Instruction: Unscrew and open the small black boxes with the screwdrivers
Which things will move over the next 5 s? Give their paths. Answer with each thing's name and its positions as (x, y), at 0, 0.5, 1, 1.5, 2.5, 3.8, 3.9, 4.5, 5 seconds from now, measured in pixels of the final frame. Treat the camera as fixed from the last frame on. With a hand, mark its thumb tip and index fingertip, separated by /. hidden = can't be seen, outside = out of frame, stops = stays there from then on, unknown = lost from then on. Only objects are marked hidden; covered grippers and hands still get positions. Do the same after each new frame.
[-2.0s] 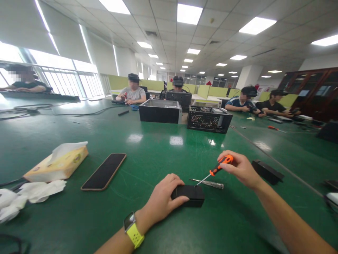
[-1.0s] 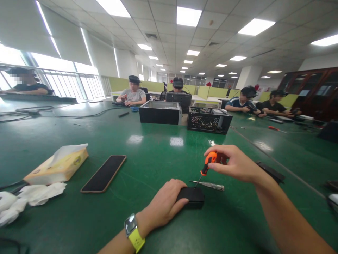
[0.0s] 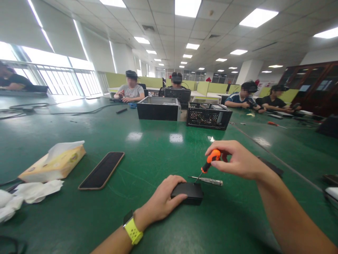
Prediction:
orange and black screwdriver: (206, 167) (206, 169) (198, 173) (198, 172) (201, 176) (210, 162) (208, 166) (207, 170) (206, 170)
clear tester screwdriver: (209, 181) (209, 181) (209, 181) (209, 181) (209, 181) (209, 181) (209, 181) (209, 181) (215, 177)
left hand: (186, 195)/(187, 185) (188, 197)/(187, 186) stops
right hand: (210, 162)/(210, 161) (208, 162)/(212, 162) (197, 158)/(213, 165) (196, 159)/(211, 165) (203, 168)/(212, 169) (219, 158)/(217, 158) (218, 164)/(216, 162) (215, 172)/(214, 169) (217, 178)/(220, 179)

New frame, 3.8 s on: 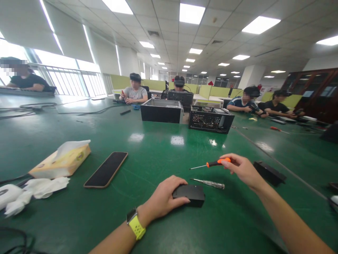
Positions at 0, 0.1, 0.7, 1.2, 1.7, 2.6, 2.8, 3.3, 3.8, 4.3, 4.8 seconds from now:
orange and black screwdriver: (212, 164) (210, 168) (208, 172) stops
clear tester screwdriver: (211, 183) (211, 183) (211, 183) (217, 179) (223, 181) (214, 192) (215, 195) (211, 193) (203, 199) (253, 159) (249, 158)
small black box: (189, 195) (189, 195) (190, 193) (190, 194) (190, 194) (187, 192) (188, 189) (190, 194) (189, 193) (242, 155) (241, 157)
left hand: (190, 201)/(188, 187) (190, 201)/(188, 187) (190, 200)/(188, 186) (189, 201)/(188, 187) (189, 201)/(188, 187) (186, 198)/(186, 185) (186, 196)/(185, 182) (189, 203)/(190, 187) (188, 200)/(189, 185) (179, 182)/(179, 178) (179, 183)/(181, 180)
right hand: (221, 161)/(219, 161) (220, 167)/(217, 164) (217, 175)/(216, 171) (219, 181)/(221, 182) (228, 177)/(228, 178) (218, 197)/(214, 195) (221, 199)/(216, 197) (198, 205)/(196, 181) (197, 204)/(192, 189) (241, 156)/(248, 158) (241, 156)/(250, 159)

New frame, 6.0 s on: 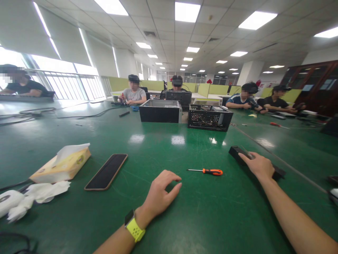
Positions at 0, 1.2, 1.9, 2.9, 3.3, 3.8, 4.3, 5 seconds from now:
orange and black screwdriver: (207, 171) (207, 171) (207, 171) (215, 170) (216, 170) (198, 167) (204, 168) (205, 169)
clear tester screwdriver: (249, 155) (199, 189) (217, 165) (218, 168) stops
small black box: (275, 171) (192, 192) (183, 192) (184, 195) stops
left hand: (179, 184)/(181, 182) (189, 205)/(184, 172) (178, 198)/(179, 185) (184, 202)/(183, 188) stops
right hand: (240, 153)/(248, 154) (196, 196)/(198, 184) (216, 167)/(213, 163) (223, 160)/(221, 162) (222, 162)/(220, 160) (198, 157)/(197, 155) (209, 159)/(205, 156) (203, 161)/(205, 161)

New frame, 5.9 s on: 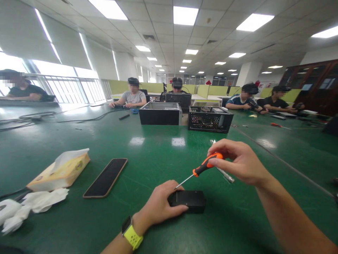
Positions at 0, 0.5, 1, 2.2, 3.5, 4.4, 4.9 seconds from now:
orange and black screwdriver: (200, 169) (210, 168) (207, 170) (208, 170) (205, 173) stops
right hand: (211, 161)/(210, 157) (210, 158)/(211, 154) (207, 159)/(209, 157) (207, 159)/(210, 158) (209, 165)/(205, 160) stops

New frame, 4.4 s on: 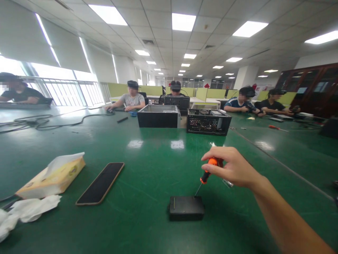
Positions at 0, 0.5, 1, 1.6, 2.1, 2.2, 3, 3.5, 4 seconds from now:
orange and black screwdriver: (205, 177) (205, 178) (208, 179) (202, 178) (196, 185) (195, 186) (196, 191) (195, 188) (198, 189)
right hand: (203, 168)/(204, 165) (203, 168)/(203, 167) (201, 171)/(205, 169) (202, 171)/(203, 165) (196, 175)/(197, 167) (196, 175)/(196, 168) (195, 188)/(196, 174) (196, 182)/(194, 170) (196, 181)/(196, 171)

